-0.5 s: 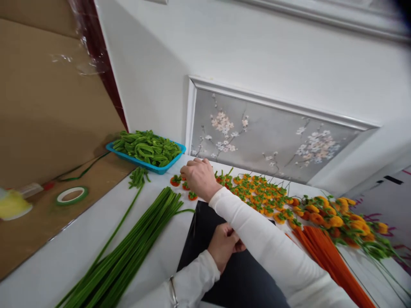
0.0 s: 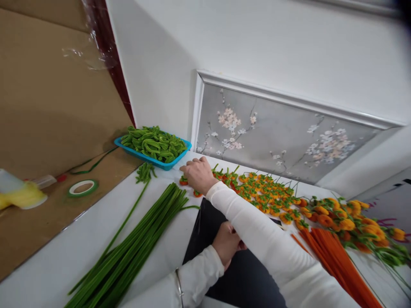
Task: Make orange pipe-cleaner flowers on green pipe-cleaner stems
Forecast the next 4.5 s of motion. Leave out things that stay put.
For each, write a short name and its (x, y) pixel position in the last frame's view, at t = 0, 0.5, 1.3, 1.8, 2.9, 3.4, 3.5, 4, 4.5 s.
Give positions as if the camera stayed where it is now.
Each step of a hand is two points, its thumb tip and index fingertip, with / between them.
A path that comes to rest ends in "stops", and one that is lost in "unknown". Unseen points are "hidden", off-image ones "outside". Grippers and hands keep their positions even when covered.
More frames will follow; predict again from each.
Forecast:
orange pipe cleaner: hidden hidden hidden hidden (295, 285) (262, 227) (254, 222) (233, 255) (226, 262)
orange pipe cleaner: hidden hidden hidden hidden outside outside outside outside (261, 223)
left hand: (257, 231)/(252, 231) (262, 225)/(255, 232) (261, 225)/(253, 241) (266, 226)/(258, 236) (259, 262)/(260, 273) (271, 235)/(274, 224) (270, 226)/(270, 220) (269, 220)/(266, 206) (255, 221)/(255, 220)
right hand: (187, 173)/(186, 175) (249, 230)/(240, 235) (323, 253)/(323, 253) (325, 244)/(320, 252) (313, 240)/(310, 248) outside outside (334, 239)/(312, 216) (265, 229)/(255, 222)

